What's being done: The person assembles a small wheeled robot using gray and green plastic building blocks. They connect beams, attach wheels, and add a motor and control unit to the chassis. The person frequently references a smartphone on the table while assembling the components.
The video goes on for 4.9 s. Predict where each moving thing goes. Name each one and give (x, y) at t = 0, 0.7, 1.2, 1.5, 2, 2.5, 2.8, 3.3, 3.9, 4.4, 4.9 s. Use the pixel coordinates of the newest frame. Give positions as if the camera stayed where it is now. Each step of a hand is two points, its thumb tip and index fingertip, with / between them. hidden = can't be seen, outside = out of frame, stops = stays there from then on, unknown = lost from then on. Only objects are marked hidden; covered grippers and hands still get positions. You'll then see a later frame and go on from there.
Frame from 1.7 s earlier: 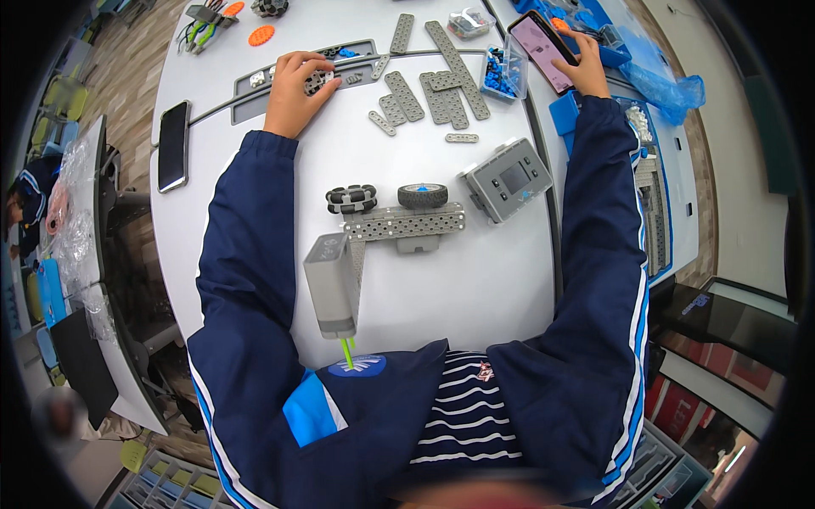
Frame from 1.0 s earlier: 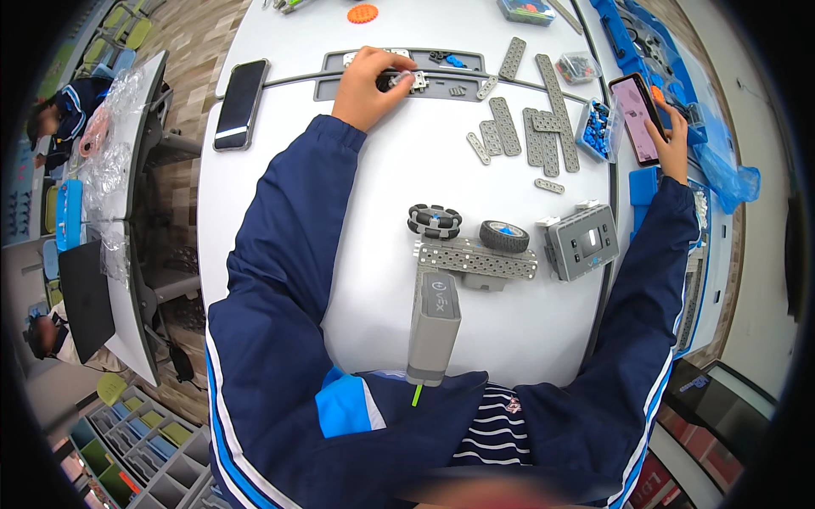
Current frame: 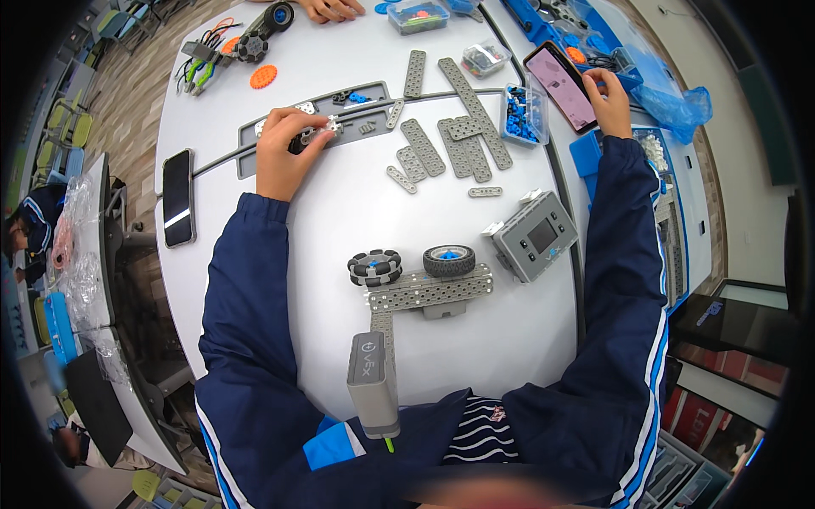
clear plastic box of colorful pins: (418, 15) (389, 20) (341, 31) (316, 171) (321, 188) (332, 172) (336, 165) (342, 159) (350, 155) stops
left hand: (327, 134)/(321, 122) (296, 143)/(295, 127) (297, 133)/(269, 97) (335, 193)/(303, 129) (351, 207)/(309, 147) (360, 197)/(277, 134) (363, 193)/(276, 133) (363, 186)/(286, 135) (346, 192)/(327, 157) stops
right hand: (584, 77)/(586, 74) (406, 22)/outside (362, 63)/(365, 29) (347, 191)/(322, 139) (311, 165)/(324, 154) (290, 139)/(308, 142) (303, 138)/(313, 140) (301, 136)/(303, 125) (386, 159)/(383, 154) (369, 149)/(368, 136) (360, 127)/(368, 123)

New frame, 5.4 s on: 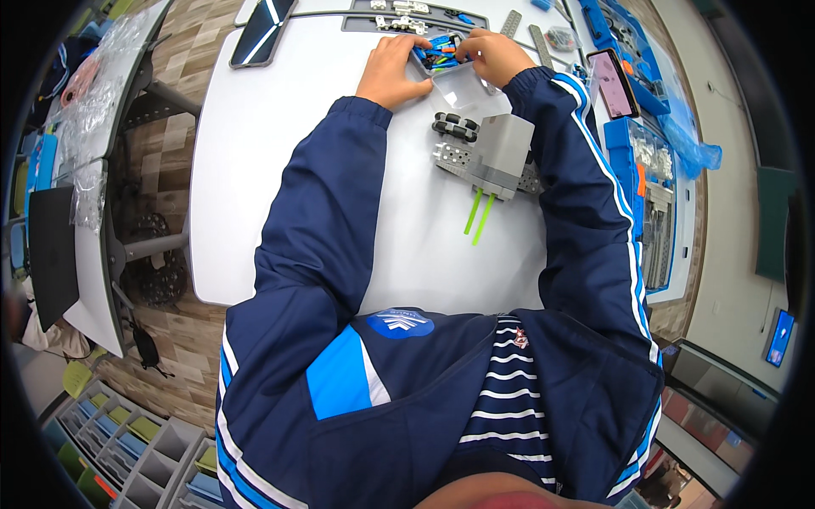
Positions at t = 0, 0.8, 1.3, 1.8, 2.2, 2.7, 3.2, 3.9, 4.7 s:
right hand: (479, 58)/(462, 58) (484, 61)/(464, 60) (473, 68)/(459, 56) (476, 43)/(480, 37) (458, 3)/outside (559, 12)/(570, 12) (606, 92)/(617, 85) (609, 96)/(620, 83) (612, 94)/(621, 83)

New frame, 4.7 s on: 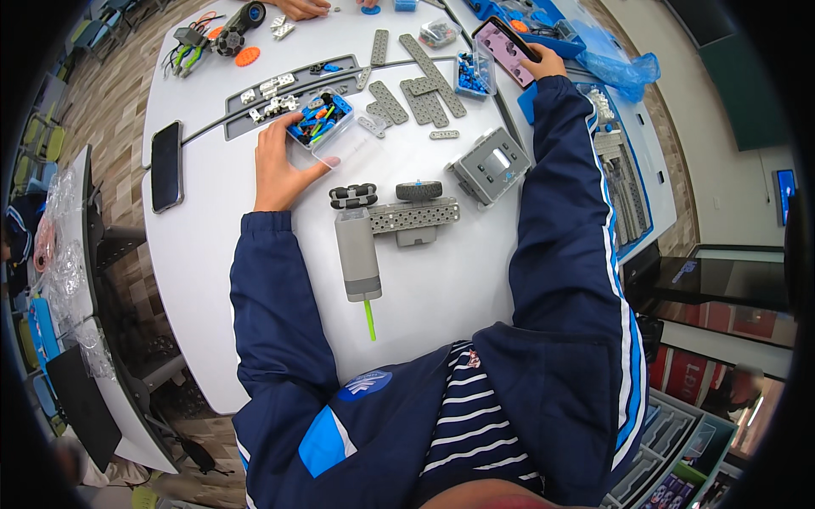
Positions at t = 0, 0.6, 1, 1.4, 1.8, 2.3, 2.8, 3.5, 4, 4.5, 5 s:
clear plastic box of colorful pins: (320, 120) (318, 118) (317, 120) (273, 188) (270, 211) (255, 217) stops
gray wheeled robot chassis with motor and green shafts: (390, 219) (390, 219) (390, 219) (382, 221) (393, 198) (385, 198) (387, 202) (404, 135) (404, 126) (400, 138) (400, 139)
left hand: (326, 153)/(302, 120) (319, 137)/(304, 104) (320, 144)/(302, 107) (280, 209)/(256, 177) (290, 220)/(266, 196) (398, 225)/(369, 186) (401, 215)/(368, 184) (403, 150)/(383, 117) (360, 129)/(352, 108) (361, 127)/(361, 115) (356, 127)/(360, 114)
right hand: (519, 59)/(523, 43) (516, 55)/(522, 41) (523, 39)/(530, 30) (408, 228)/(399, 192) (393, 222)/(417, 195) (395, 238)/(402, 197) (377, 179)/(382, 148) (374, 102)/(375, 92) (391, 83)/(391, 78) (377, 93)/(381, 90) (377, 93)/(383, 87)

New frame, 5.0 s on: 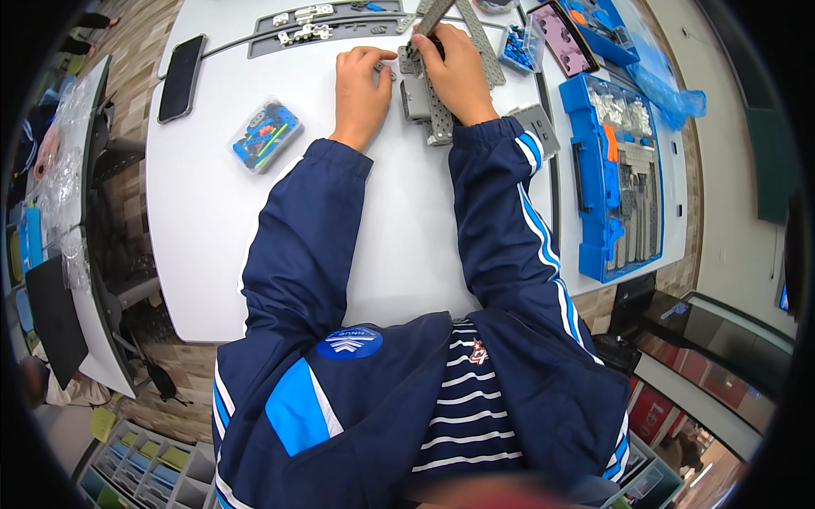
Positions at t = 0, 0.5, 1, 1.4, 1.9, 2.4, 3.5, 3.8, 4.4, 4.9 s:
left hand: (387, 69)/(394, 57) (353, 10)/outside outside outside outside outside outside outside stops
right hand: (418, 38)/(425, 35) (427, 36)/(428, 35) (423, 39)/(427, 34) (420, 38)/(424, 34) (418, 36)/(425, 34) (419, 36)/(427, 35) (437, 8)/(438, 10) stops

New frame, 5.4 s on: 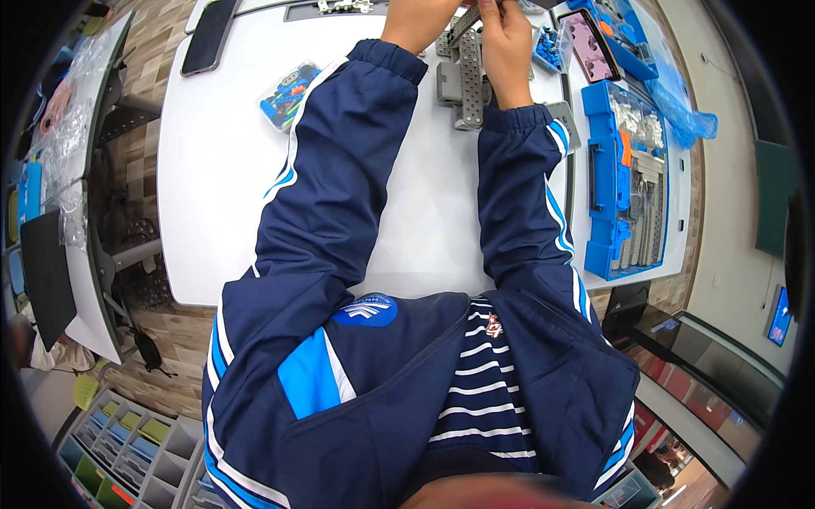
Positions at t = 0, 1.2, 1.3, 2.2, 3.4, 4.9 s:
gray wheeled robot chassis with motor and green shafts: (467, 73) (477, 71) (477, 72) (479, 63) (456, 74) (450, 71)
right hand: outside outside outside (485, 3)/(488, 7) outside (585, 43)/(568, 25)

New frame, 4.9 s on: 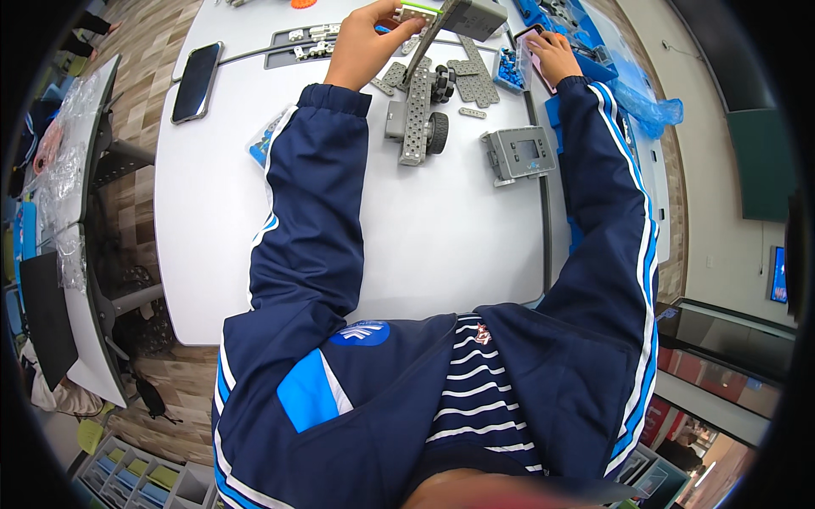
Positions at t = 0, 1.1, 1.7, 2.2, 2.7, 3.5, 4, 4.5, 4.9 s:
small white connector plate: (414, 15) (408, 16) (412, 16) (416, 16) (415, 16) (450, 17) (450, 15) (449, 16) (483, 28)
left hand: (418, 22)/(409, 19) (417, 22)/(410, 17) (416, 22)/(409, 17) (422, 21)/(412, 15) (319, 49)/(311, 26) (296, 35)/(291, 26) (315, 36)/(308, 33) (280, 32)/(278, 30) (284, 37)/(286, 32)
right hand: (544, 57)/(527, 43) (549, 56)/(535, 54) (537, 62)/(531, 51) (409, 61)/(414, 48) (413, 61)/(410, 50) (427, 57)/(423, 49) (430, 56)/(425, 47) (431, 56)/(426, 46) (451, 57)/(443, 46)

